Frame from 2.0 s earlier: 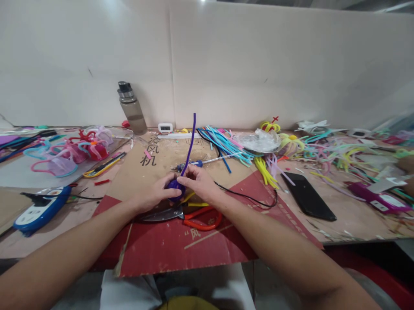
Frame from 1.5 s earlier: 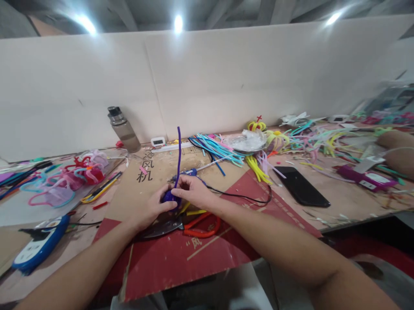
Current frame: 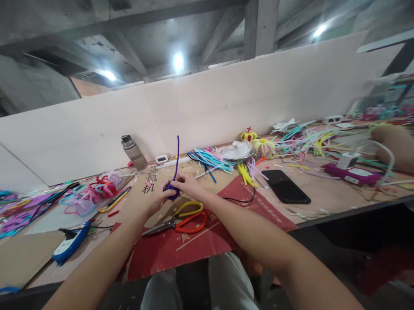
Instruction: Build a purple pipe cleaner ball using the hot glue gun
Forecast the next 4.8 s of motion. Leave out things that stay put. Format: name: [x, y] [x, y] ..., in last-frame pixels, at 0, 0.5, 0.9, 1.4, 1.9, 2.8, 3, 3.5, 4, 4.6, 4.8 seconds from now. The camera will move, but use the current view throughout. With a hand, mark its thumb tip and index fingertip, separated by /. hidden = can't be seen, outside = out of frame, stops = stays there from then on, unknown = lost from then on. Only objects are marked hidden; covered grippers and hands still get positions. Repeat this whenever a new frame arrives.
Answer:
purple pipe cleaner ball: [171, 190] [174, 192] [177, 193] [178, 193] [177, 193] [176, 194] [176, 193] [176, 193] [174, 193] [156, 181] [152, 180]
left hand: [176, 193]/[178, 185] [177, 192]/[180, 183] [178, 192]/[181, 184] [178, 191]/[182, 184] [175, 192]/[183, 182] [176, 193]/[180, 186] [177, 191]/[180, 187] [178, 191]/[180, 185] [177, 190]/[178, 186] [154, 179]/[159, 174] [150, 177]/[153, 173]
right hand: [171, 184]/[176, 185] [172, 184]/[177, 184] [172, 184]/[179, 185] [173, 184]/[179, 184] [173, 184]/[179, 184] [173, 184]/[179, 186] [172, 185]/[179, 186] [174, 181]/[178, 185] [174, 182]/[175, 185] [193, 172]/[193, 175] [189, 177]/[189, 180]

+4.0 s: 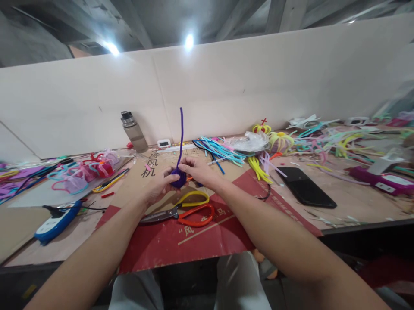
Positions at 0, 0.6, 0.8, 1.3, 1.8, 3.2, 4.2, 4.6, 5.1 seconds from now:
purple pipe cleaner ball: [178, 178] [156, 164] [152, 162] [153, 163] [158, 168] [164, 177] [161, 174] [157, 170] [165, 180]
red and yellow handled scissors: [179, 212] [179, 212] [179, 212] [180, 213] [198, 179] [195, 178] [208, 176] [197, 204] [192, 204]
left hand: [181, 176]/[183, 171] [155, 160]/[161, 156] [150, 158]/[154, 154] [154, 161]/[156, 156] [161, 167]/[165, 161] [169, 175]/[173, 173] [165, 173]/[171, 168] [157, 171]/[165, 162] [171, 183]/[176, 171]
right hand: [179, 166]/[180, 169] [199, 158]/[199, 162] [195, 163]/[194, 167] [196, 219]/[182, 208] [211, 192]/[195, 170] [204, 185]/[195, 172] [208, 181]/[200, 171] [207, 213]/[197, 203] [169, 175]/[165, 175]

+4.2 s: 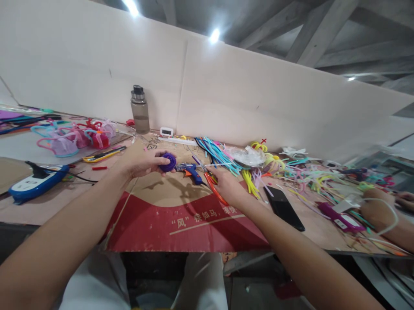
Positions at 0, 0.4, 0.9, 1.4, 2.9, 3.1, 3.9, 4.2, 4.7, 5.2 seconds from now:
purple pipe cleaner ball: [167, 162] [166, 157] [173, 169] [178, 167] [173, 155] [170, 152] [165, 148] stops
red and yellow handled scissors: [209, 177] [193, 199] stops
blue hot glue gun: [190, 171] [190, 171] hidden hidden [192, 159] [196, 155] [199, 147] stops
left hand: [172, 163]/[177, 159] [168, 158]/[176, 151] [178, 174]/[184, 164] [180, 172]/[189, 161] [171, 158]/[179, 149] [167, 156]/[175, 145] [165, 152]/[168, 140] stops
right hand: [208, 181]/[203, 170] [202, 210]/[194, 199] [179, 166]/[174, 165] [184, 166]/[181, 167] [190, 168]/[192, 161] [195, 165]/[195, 162] [196, 162]/[198, 152] stops

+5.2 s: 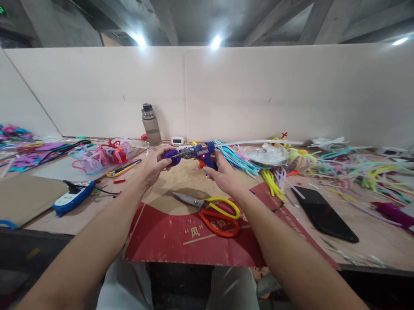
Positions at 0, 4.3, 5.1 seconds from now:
purple pipe cleaner ball: [171, 158] [164, 160] [165, 159]
blue hot glue gun: [203, 152] [195, 176] [195, 176]
left hand: [172, 161]/[176, 149] [167, 160]/[167, 152] [164, 160]/[165, 150]
right hand: [204, 167]/[205, 155] [229, 167]/[225, 167] [225, 175]/[224, 175]

